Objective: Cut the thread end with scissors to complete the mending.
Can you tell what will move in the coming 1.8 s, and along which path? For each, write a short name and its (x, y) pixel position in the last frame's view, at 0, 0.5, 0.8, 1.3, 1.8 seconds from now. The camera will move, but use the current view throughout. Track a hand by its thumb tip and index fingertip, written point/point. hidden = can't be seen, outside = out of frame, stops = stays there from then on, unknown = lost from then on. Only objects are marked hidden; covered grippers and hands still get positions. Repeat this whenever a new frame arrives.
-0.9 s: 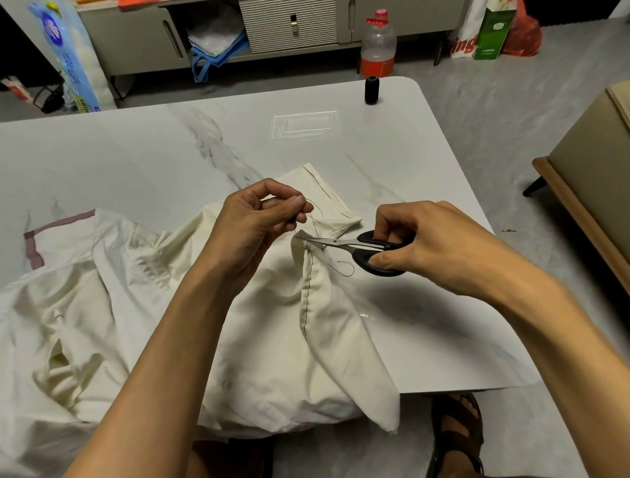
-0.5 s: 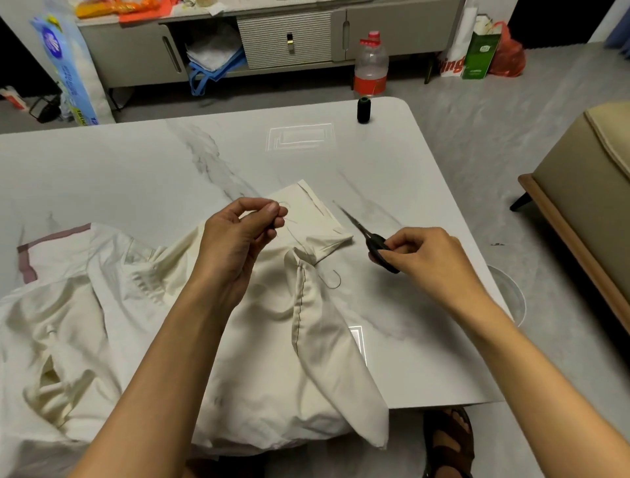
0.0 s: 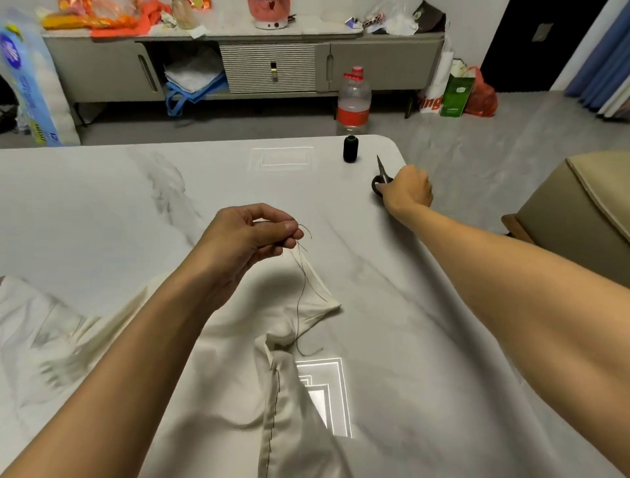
length of black thread: (302, 291) (301, 282) (328, 302) (560, 342) (556, 291)
sewing needle: hidden hidden hidden (539, 289) (477, 284)
left hand: (291, 227)/(292, 226) (300, 225)/(301, 224) (321, 250)/(320, 248) (535, 280)/(522, 278) (496, 266)/(495, 272)
right hand: (379, 181)/(397, 183) (346, 174)/(341, 177) (328, 256)/(306, 245) (569, 260)/(561, 259) (567, 262)/(569, 270)

